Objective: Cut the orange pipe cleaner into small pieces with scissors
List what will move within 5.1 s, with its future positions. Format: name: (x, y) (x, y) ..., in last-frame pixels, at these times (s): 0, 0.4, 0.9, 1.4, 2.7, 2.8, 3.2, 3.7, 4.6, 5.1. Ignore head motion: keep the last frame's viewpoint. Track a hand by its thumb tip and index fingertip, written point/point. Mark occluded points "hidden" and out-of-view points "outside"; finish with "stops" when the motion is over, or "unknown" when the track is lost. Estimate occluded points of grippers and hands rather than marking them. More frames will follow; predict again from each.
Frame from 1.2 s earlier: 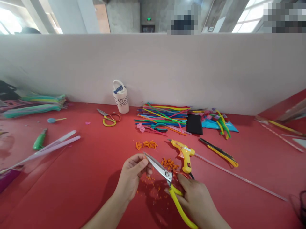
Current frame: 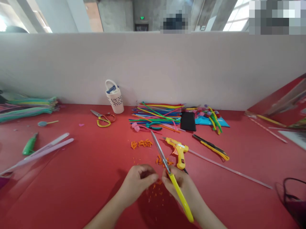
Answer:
large scissors with yellow and red handles: (171, 174) (170, 177) (163, 181) (163, 180) (165, 178) (167, 177) (173, 174) (171, 173) (163, 183) (163, 182)
short orange pipe cleaner piece: (160, 180) (158, 176) (140, 155) (139, 156) (139, 157) (141, 159) (161, 183) (161, 180) (140, 157) (140, 157)
left hand: (156, 177)/(155, 183) (155, 175)/(154, 179) (141, 158)/(140, 163) (140, 158)/(139, 163) (139, 158)/(138, 161) (142, 160)/(141, 162) (162, 184)/(160, 186) (161, 182)/(161, 184) (142, 160)/(140, 162) (141, 160)/(140, 162)
right hand: (164, 179)/(168, 183) (164, 178)/(173, 183) (161, 186)/(168, 183) (162, 184)/(168, 182) (163, 183)/(171, 181) (164, 179)/(170, 183) (161, 178)/(164, 182) (162, 176)/(166, 181) (160, 186)/(166, 184) (159, 185)/(167, 185)

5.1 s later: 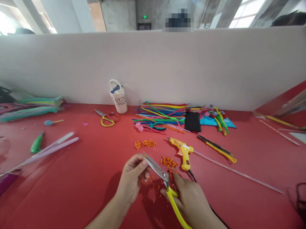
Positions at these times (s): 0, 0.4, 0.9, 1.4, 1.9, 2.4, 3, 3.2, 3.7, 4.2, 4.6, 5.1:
large scissors with yellow and red handles: (168, 184) (168, 183) (171, 182) (180, 173) (175, 175) (176, 180) (182, 179) (185, 175) (182, 178) (182, 159) (193, 162) (188, 164)
short orange pipe cleaner piece: (145, 158) (145, 158) (144, 157) (162, 176) (165, 180) (165, 179) (165, 180) (166, 179) (166, 180) hidden hidden hidden
left hand: (146, 161)/(145, 163) (146, 161)/(145, 163) (145, 160)/(144, 163) (157, 177)/(158, 180) (159, 184)/(162, 192) (165, 176)/(164, 186) (165, 180)/(163, 185) (165, 180)/(163, 184) (164, 183)/(161, 186) (153, 165)/(151, 172) (139, 154)/(141, 154) unknown
right hand: (164, 186)/(173, 186) (165, 186)/(173, 187) (166, 186)/(176, 188) (168, 176)/(169, 178) (168, 181)/(172, 183) (168, 179)/(168, 183) (171, 177)/(171, 181) (173, 176)/(172, 178) (172, 179)/(171, 182) (183, 163)/(183, 163) (190, 164)/(190, 167) (188, 167)/(189, 168)

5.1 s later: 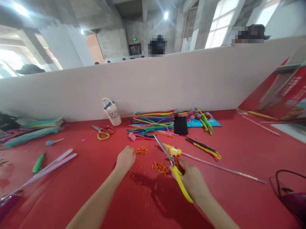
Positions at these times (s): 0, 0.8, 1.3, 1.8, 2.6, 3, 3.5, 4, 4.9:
large scissors with yellow and red handles: (174, 166) (158, 169) (158, 174) (158, 174) (161, 176) (158, 182) (157, 186) stops
short orange pipe cleaner piece: hidden (150, 177) (152, 183) (151, 180) (143, 170) (133, 161) (132, 161) stops
right hand: (173, 168)/(175, 170) (151, 178)/(155, 179) (154, 185)/(156, 185) (154, 181)/(157, 182) (155, 180)/(163, 182) (156, 186)/(161, 184) (155, 188)/(161, 186) (154, 187)/(161, 188) (153, 187)/(162, 189)

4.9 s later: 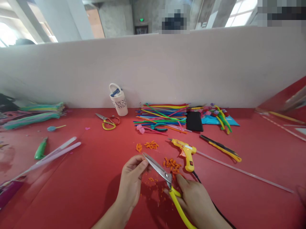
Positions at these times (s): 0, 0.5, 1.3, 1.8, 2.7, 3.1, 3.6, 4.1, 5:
large scissors with yellow and red handles: (171, 184) (177, 179) (175, 177) (170, 183) (170, 182) (174, 178) (178, 175) (175, 180) (170, 183)
short orange pipe cleaner piece: (145, 158) (157, 167) (160, 168) (146, 159) (145, 159) (155, 165) (169, 184) (153, 164) (146, 159)
left hand: (147, 162)/(146, 163) (158, 170)/(157, 171) (161, 172)/(161, 174) (148, 161)/(147, 165) (147, 161)/(148, 163) (156, 167)/(157, 171) (171, 187)/(170, 188) (155, 166)/(153, 166) (148, 161)/(148, 165)
right hand: (168, 186)/(177, 188) (170, 180)/(177, 187) (168, 184)/(180, 186) (169, 187)/(176, 186) (173, 187)/(177, 186) (168, 180)/(179, 188) (169, 181)/(173, 184) (168, 187)/(178, 186) (171, 188)/(175, 185)

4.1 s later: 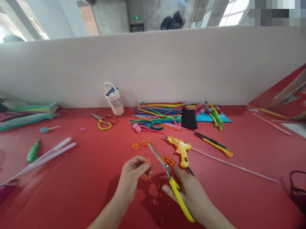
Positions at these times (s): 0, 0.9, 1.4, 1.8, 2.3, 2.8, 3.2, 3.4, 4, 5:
large scissors with yellow and red handles: (170, 176) (166, 179) (166, 179) (169, 178) (175, 173) (172, 173) (166, 178) (166, 178) (166, 178) (173, 176)
short orange pipe cleaner piece: (148, 161) (141, 157) (141, 156) (149, 162) (165, 183) (154, 166) (140, 156) (140, 155) (140, 156) (147, 159)
left hand: (150, 163)/(148, 164) (143, 159)/(143, 163) (143, 159)/(143, 162) (151, 164)/(150, 165) (166, 184)/(166, 187) (156, 169)/(153, 171) (143, 159)/(142, 162) (142, 158)/(141, 162) (141, 159)/(141, 163) (148, 161)/(149, 164)

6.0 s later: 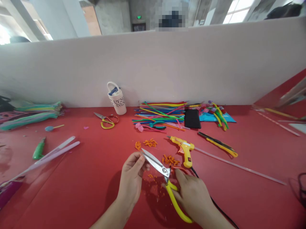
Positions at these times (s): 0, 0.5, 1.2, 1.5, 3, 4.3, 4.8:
large scissors with yellow and red handles: (168, 178) (168, 178) (168, 177) (170, 177) (186, 157) (180, 165) (173, 174)
short orange pipe cleaner piece: hidden hidden hidden hidden (140, 146) (146, 161) (167, 182)
left hand: (144, 158)/(145, 161) (143, 157)/(144, 159) (143, 157)/(145, 159) (144, 157)/(144, 158) (140, 154)/(143, 154) (150, 158)/(153, 155) (168, 182)/(165, 179)
right hand: (169, 182)/(175, 179) (173, 182)/(176, 181) (174, 182)/(177, 179) (169, 181)/(178, 183) (188, 162)/(189, 164) (184, 172)/(185, 172) (171, 180)/(177, 184)

